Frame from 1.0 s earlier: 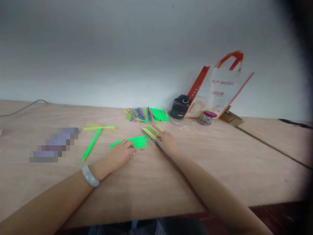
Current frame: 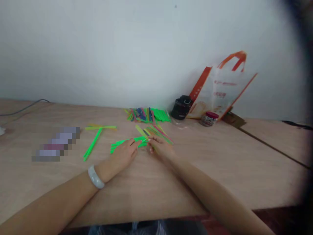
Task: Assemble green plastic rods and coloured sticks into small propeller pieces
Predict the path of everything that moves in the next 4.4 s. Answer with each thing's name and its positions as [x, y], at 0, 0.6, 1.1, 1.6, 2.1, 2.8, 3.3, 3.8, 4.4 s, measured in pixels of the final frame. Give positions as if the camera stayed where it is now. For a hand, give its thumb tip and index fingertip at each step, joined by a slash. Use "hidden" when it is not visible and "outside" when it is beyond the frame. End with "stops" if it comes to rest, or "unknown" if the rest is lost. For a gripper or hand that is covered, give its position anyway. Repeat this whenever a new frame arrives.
yellow propeller blade: [146, 136] [140, 139] [140, 139] [140, 139] [120, 127] [102, 128] stops
green plastic rod: [130, 149] [124, 153] [123, 152] [123, 151] [104, 144] hidden hidden [92, 146] [92, 146]
left hand: [136, 148]/[141, 142] [136, 147]/[140, 145] [135, 148]/[139, 146] [135, 148]/[139, 146] [116, 133]/[118, 130] [101, 133]/[101, 130] [115, 133]/[114, 130] [134, 151]/[134, 151] [136, 150]/[136, 151]
right hand: [148, 139]/[147, 141] [144, 144]/[140, 146] [143, 146]/[137, 145] [142, 147]/[136, 145] [143, 146]/[139, 140] [155, 135]/[151, 134] [155, 139]/[154, 139] [154, 140]/[154, 140] [156, 137]/[154, 138]

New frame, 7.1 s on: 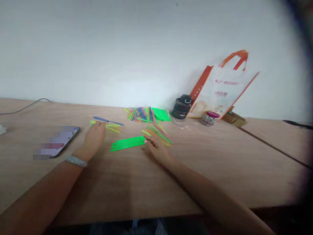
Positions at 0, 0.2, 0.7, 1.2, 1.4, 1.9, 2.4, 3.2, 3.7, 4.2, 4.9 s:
yellow propeller blade: [153, 136] [153, 136] [153, 136] [154, 136] [154, 135] [147, 135] [143, 136] [142, 138] [142, 139] [142, 139] [115, 122]
green plastic rod: hidden hidden hidden hidden [131, 146] [126, 151] [124, 150] [123, 151] [124, 151] [124, 151] hidden
left hand: [105, 128]/[106, 124] [104, 130]/[104, 128] [111, 131]/[111, 129] [134, 149]/[135, 148] [135, 149]/[134, 149] [139, 148]/[138, 148] [139, 146]/[142, 144] [136, 145]/[140, 143] [136, 146]/[140, 144] [136, 146]/[140, 144] [109, 127]/[112, 125]
right hand: [146, 141]/[142, 137] [148, 139]/[144, 136] [157, 134]/[155, 133] [157, 139]/[156, 139] [157, 139]/[156, 140] [152, 139]/[150, 138] [148, 141]/[142, 142] [145, 145]/[138, 143] [144, 146]/[139, 144] [144, 146]/[138, 144] [145, 143]/[140, 141]

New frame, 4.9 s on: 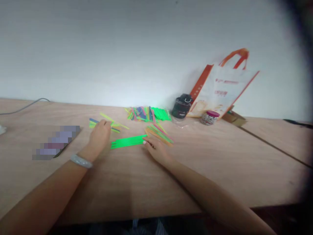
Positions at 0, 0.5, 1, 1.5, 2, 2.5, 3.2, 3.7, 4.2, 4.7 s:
yellow propeller blade: [114, 122] [106, 125] [106, 125] [106, 125] [106, 125] [106, 125] [106, 125] [106, 125] hidden hidden
orange propeller blade: hidden [153, 140] [154, 138] [155, 135] [146, 136] [144, 137] [142, 138] [141, 139] [117, 121] [104, 127]
green plastic rod: hidden hidden [131, 145] [129, 150] [126, 149] [125, 149] [122, 151] [122, 151] [96, 142] [92, 151]
left hand: [109, 127]/[112, 125] [105, 129]/[104, 128] [137, 148]/[137, 147] [138, 150]/[138, 148] [138, 146]/[143, 143] [137, 146]/[142, 142] [134, 146]/[141, 141] [133, 145]/[140, 142] [119, 133]/[123, 127] [103, 131]/[100, 129]
right hand: [145, 142]/[140, 140] [153, 137]/[151, 137] [152, 141]/[152, 141] [156, 138]/[156, 140] [150, 140]/[146, 139] [147, 140]/[144, 143] [145, 144]/[138, 142] [143, 145]/[137, 140] [144, 142]/[141, 137] [150, 138]/[146, 136]

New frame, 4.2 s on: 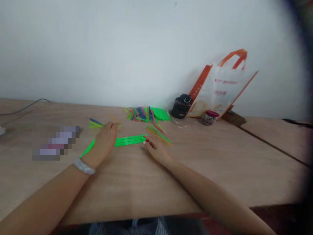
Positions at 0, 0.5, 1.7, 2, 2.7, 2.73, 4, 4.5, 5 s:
orange propeller blade: [116, 121] [104, 127] [104, 128] [104, 128] hidden hidden [103, 127] stops
orange propeller blade: hidden hidden [157, 134] [159, 133] [157, 134] [156, 134] [148, 135] [144, 136] [143, 137]
green plastic rod: [96, 142] [92, 151] [92, 152] hidden hidden hidden [87, 147] stops
green plastic rod: hidden hidden hidden hidden [130, 145] [130, 145] [133, 149] [127, 148] [123, 149]
left hand: [119, 133]/[123, 127] [102, 131]/[100, 129] [104, 128]/[100, 128] [105, 129]/[101, 128] [112, 129]/[111, 128] [115, 130]/[114, 128] [143, 148]/[141, 148] [139, 144]/[144, 140] [138, 144]/[142, 141]
right hand: [144, 142]/[141, 137] [150, 138]/[146, 136] [161, 136]/[160, 137] [161, 134]/[160, 134] [157, 136]/[156, 133] [157, 136]/[156, 132] [151, 137]/[148, 137] [148, 139]/[146, 142] [146, 142]/[141, 142]

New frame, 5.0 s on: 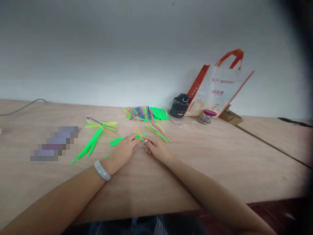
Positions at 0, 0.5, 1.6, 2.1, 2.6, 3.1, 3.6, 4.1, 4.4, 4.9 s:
orange propeller blade: [142, 136] [141, 137] [105, 122] [103, 126] stops
green propeller blade: [158, 134] [158, 134] [158, 134] [158, 134] [159, 134] [158, 133] [158, 133] [152, 131] [147, 133] [141, 135]
green plastic rod: [123, 149] [121, 150] hidden hidden hidden hidden [86, 147] stops
green plastic rod: hidden hidden hidden hidden hidden [130, 143] [128, 145] [125, 151] [124, 151] [121, 151]
left hand: [137, 143]/[142, 140] [136, 143]/[140, 141] [105, 126]/[106, 123] [103, 130]/[102, 126] [104, 129]/[102, 124] [110, 131]/[110, 126] [138, 148]/[139, 147] [138, 148]/[139, 147] [138, 146]/[138, 146] [137, 142]/[142, 140]
right hand: [146, 141]/[141, 141] [144, 143]/[138, 142] [150, 138]/[146, 135] [160, 131]/[158, 132] [160, 136]/[160, 135] [161, 136]/[161, 136] [162, 134]/[161, 136] [156, 136]/[152, 130] [152, 137]/[147, 132] [146, 138]/[141, 138]

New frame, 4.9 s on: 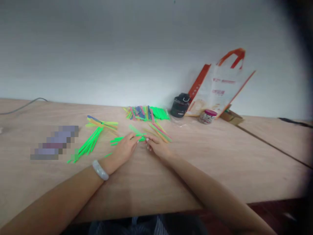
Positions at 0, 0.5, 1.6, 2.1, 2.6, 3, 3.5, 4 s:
green propeller blade: [141, 134] [140, 136] [139, 136] [103, 120] [104, 122] stops
pink propeller blade: [160, 134] [160, 134] [160, 134] [160, 134] [158, 133] [158, 134] [157, 133] [148, 133]
green plastic rod: [121, 150] [120, 149] [121, 149] [109, 148] [97, 146] [87, 145] stops
left hand: [137, 142]/[142, 139] [135, 141]/[139, 140] [135, 142]/[138, 140] [101, 124]/[102, 123] [106, 123]/[106, 121] [135, 144]/[135, 143] [139, 148]/[138, 146] [140, 145]/[142, 143]
right hand: [146, 138]/[141, 138] [144, 142]/[138, 138] [143, 143]/[136, 138] [146, 138]/[142, 134] [158, 131]/[155, 131] [157, 136]/[157, 136] [157, 134]/[156, 134] [151, 136]/[149, 138]

